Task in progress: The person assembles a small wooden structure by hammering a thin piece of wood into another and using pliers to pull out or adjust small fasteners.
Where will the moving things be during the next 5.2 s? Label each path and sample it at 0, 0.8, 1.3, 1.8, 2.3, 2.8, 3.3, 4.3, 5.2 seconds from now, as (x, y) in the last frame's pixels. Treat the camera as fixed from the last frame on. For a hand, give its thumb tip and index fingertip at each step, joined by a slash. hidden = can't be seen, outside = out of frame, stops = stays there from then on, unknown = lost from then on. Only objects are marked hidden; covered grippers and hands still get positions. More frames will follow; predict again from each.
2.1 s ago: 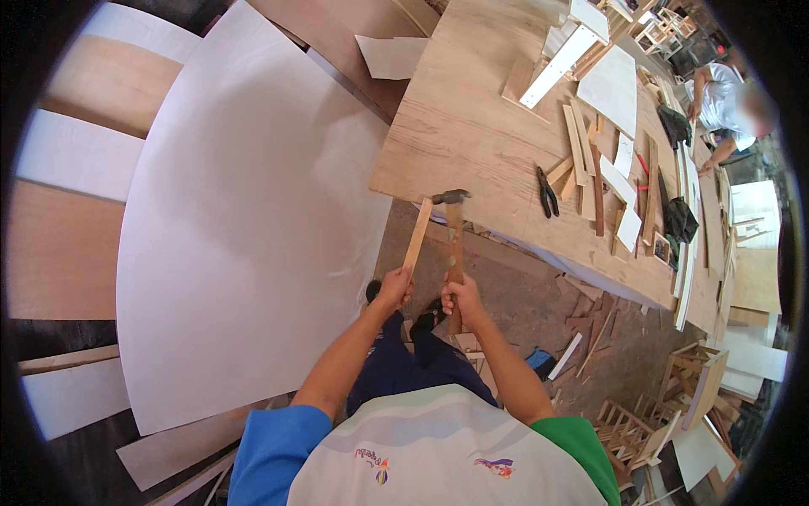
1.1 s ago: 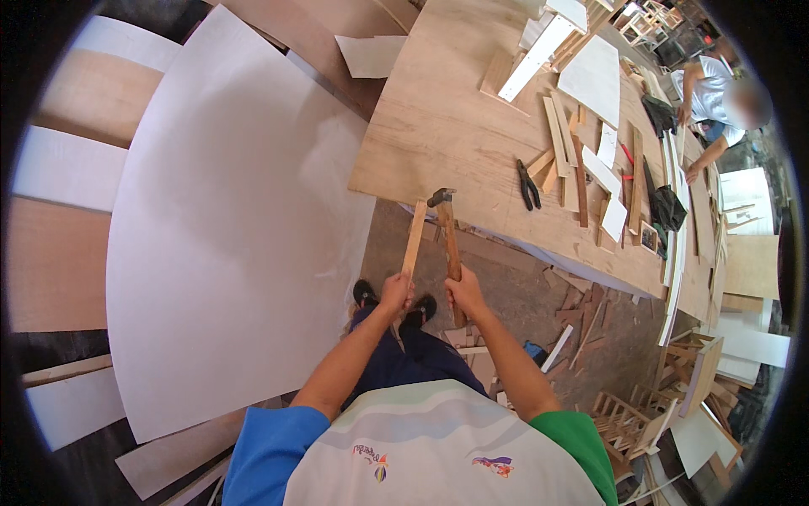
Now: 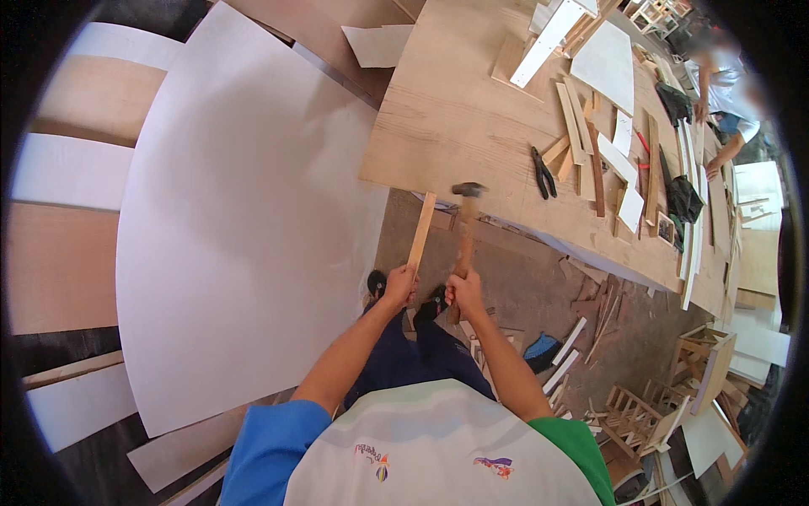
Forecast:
thin wooden strip: (415, 256) (425, 237) (444, 189) (458, 172) (460, 158) (466, 160) (464, 154) (464, 163) (466, 166)
wooden-handled hammer: (465, 243) (509, 201) (492, 147) stops
black pliers: (542, 172) (542, 172) (542, 172) (539, 168) (531, 174) (513, 143) (504, 125) (497, 132) (502, 136)
left hand: (412, 262)/(416, 278) (423, 244)/(427, 255) (433, 205)/(429, 187) (445, 186)/(443, 183) (459, 180)/(463, 187) (460, 182)/(465, 190) (457, 175)/(463, 183) (455, 191)/(458, 187) (456, 193)/(450, 191)
right hand: (450, 281)/(453, 275) (500, 236)/(511, 219) (494, 192)/(504, 180) (529, 187)/(538, 183) (525, 196)/(532, 190) (504, 173)/(512, 166) (488, 157)/(499, 154) (483, 160)/(496, 149) (489, 161)/(496, 158)

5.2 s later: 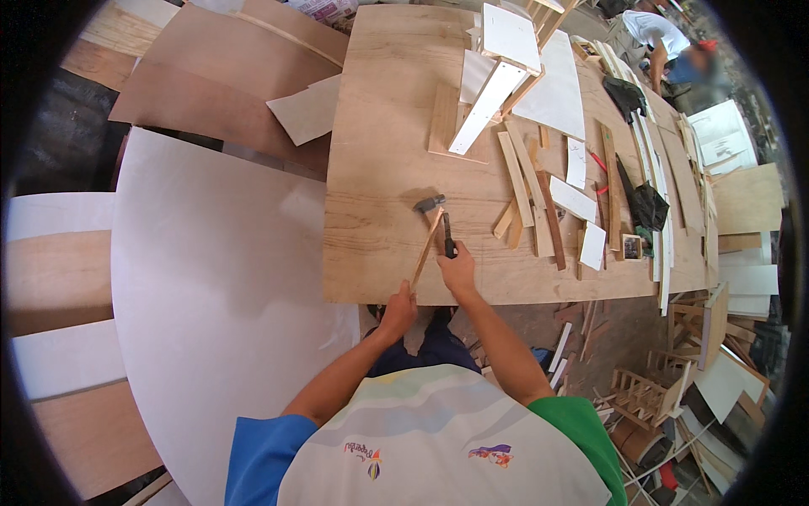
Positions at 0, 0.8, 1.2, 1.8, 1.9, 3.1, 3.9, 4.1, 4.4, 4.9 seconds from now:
thin wooden strip: (421, 262) (412, 270) (418, 275) (412, 274) (414, 273) (407, 287) (405, 288) (406, 287) (405, 291) (402, 297)
black pliers: (449, 239) (420, 230) (424, 231) (437, 237) (439, 239) (467, 243) (469, 252) stops
left hand: (416, 294)/(411, 290) (401, 211)/(415, 222) (401, 212)/(419, 226) (392, 214)/(410, 227) (390, 213)/(410, 226) (420, 220)/(444, 232) (423, 226)/(448, 240) (425, 228)/(450, 244) (430, 231)/(453, 249) (433, 244)/(454, 261)
right hand: (442, 257)/(449, 249) (417, 250)/(427, 231) (423, 250)/(436, 230) (418, 263)/(433, 236) (418, 264)/(433, 238) (471, 271)/(469, 235) (480, 284)/(475, 254) (480, 282)/(478, 258) (484, 281)/(484, 258) (486, 280)/(486, 253)

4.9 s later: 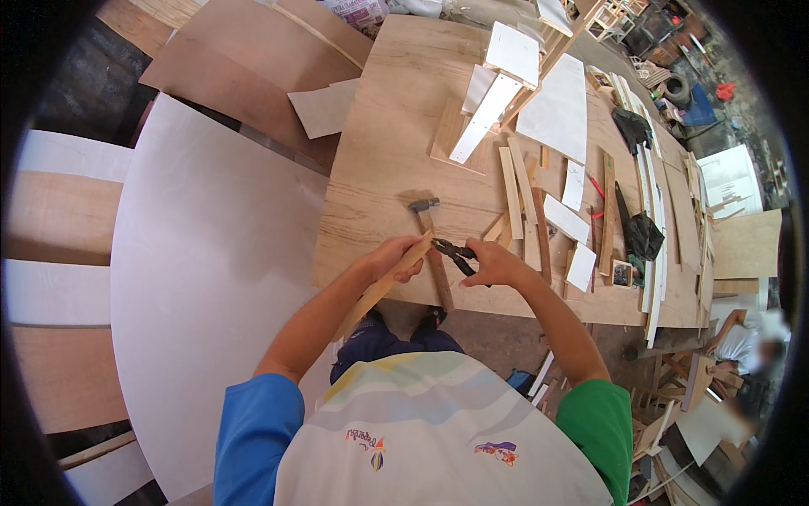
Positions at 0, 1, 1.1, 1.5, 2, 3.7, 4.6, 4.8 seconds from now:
left hand: (419, 239)/(438, 258) (425, 246)/(435, 269) (426, 245)/(434, 268) (431, 253)/(426, 275) (416, 239)/(420, 259) (416, 222)/(422, 247) (423, 226)/(428, 250) (424, 226)/(429, 251)
right hand: (467, 281)/(471, 255) (472, 272)/(474, 259) (472, 273)/(474, 259) (473, 285)/(476, 271) (448, 282)/(467, 264) (446, 286)/(456, 264) stops

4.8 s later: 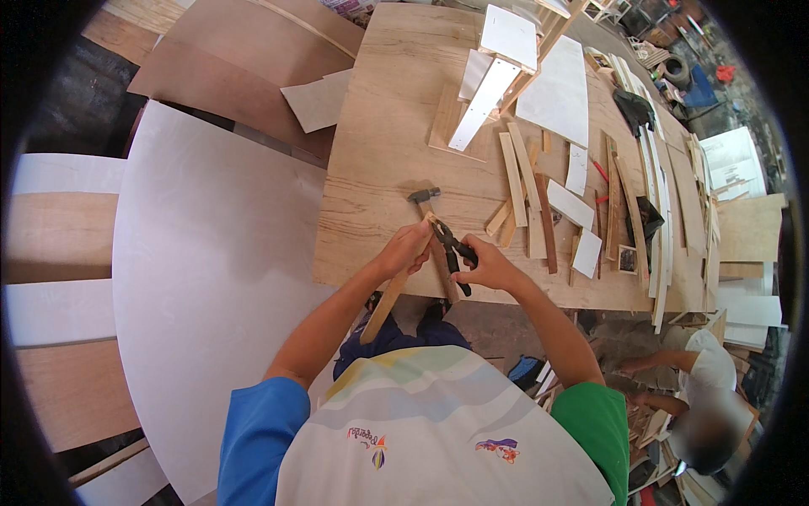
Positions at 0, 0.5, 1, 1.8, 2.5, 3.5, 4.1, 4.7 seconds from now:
thin wooden strip: (397, 282) (400, 284) (406, 280) (411, 276) (408, 275) (404, 276) (416, 273) (436, 278)
black pliers: (451, 244) (451, 242) (452, 232) (446, 224) (441, 221) (465, 239) stops
left hand: (425, 219)/(431, 244) (427, 218)/(432, 244) (426, 213)/(433, 238) (424, 206)/(433, 229) (418, 202)/(428, 222) (414, 215)/(421, 217) (440, 226)/(447, 231) (465, 234)/(469, 241)
right hand: (452, 280)/(461, 254) (454, 275)/(463, 246) (455, 253)/(466, 235) (446, 240)/(459, 232) (442, 238)/(453, 226) (457, 255)/(472, 247) (455, 236)/(460, 226) (472, 238)/(470, 233)

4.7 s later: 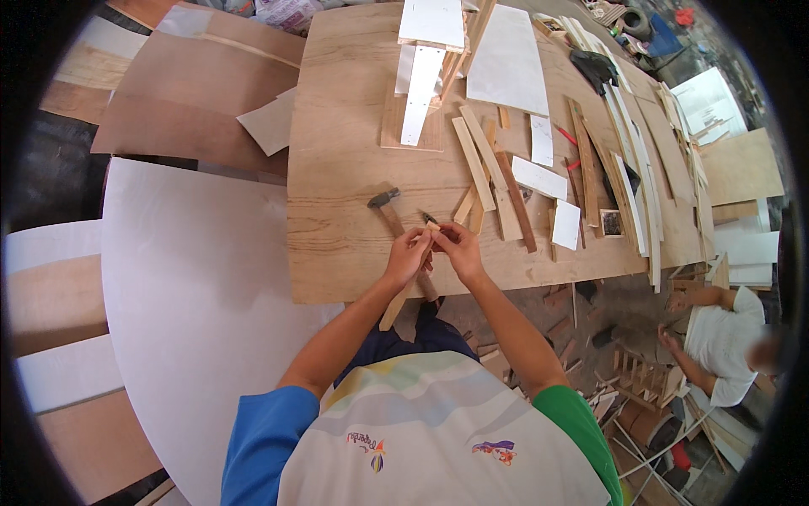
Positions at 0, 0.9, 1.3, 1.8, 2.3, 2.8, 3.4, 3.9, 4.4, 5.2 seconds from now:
thin wooden strip: (407, 281) (418, 253) (414, 243) (387, 267) (368, 275) (359, 276) (361, 270) (359, 265) (357, 278) (358, 258)
black pliers: (437, 229) (437, 229) (437, 229) (439, 230) (440, 232) (430, 245) (430, 245) (430, 245) (441, 233) (436, 229)
left hand: (428, 231)/(434, 237) (438, 220)/(436, 203) (426, 218)/(420, 203) (382, 219)/(385, 214) (358, 228)/(368, 230) (361, 237)/(369, 237) (361, 237)/(373, 232) (368, 235)/(365, 220) (355, 228)/(364, 227) (371, 236)/(372, 229)
right hand: (436, 233)/(434, 228) (448, 212)/(444, 211) (437, 209)/(435, 207) (433, 263)/(435, 248) (448, 250)/(450, 236) (391, 239)/(388, 227) (379, 239)/(378, 233) (392, 230)/(395, 222) (449, 253)/(453, 242) (438, 246)/(443, 243)

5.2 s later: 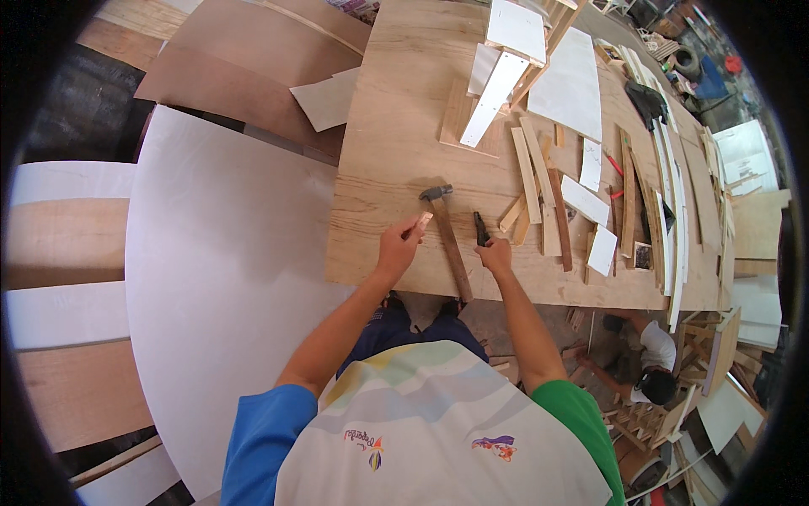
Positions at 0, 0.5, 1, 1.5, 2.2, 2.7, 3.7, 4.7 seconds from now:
thin wooden strip: (404, 247) (399, 246) (419, 255) (427, 255) (429, 259) (431, 261) (431, 250) (422, 268)
black pliers: (482, 231) (473, 243) (463, 247) (449, 243) (455, 247) (452, 251) (448, 244) (440, 241)
left hand: (422, 227)/(423, 221) (431, 243)/(429, 221) (437, 240)/(434, 216) (435, 238)/(433, 214) (444, 243)/(445, 231) (444, 247)/(441, 229) (445, 237)/(439, 219) (424, 232)/(429, 219)
right hand: (478, 249)/(483, 247) (466, 268)/(477, 260) (459, 282)/(472, 268) (441, 276)/(459, 267) (445, 257)/(459, 240) (442, 263)/(452, 249) (438, 263)/(440, 239) (439, 257)/(449, 250)

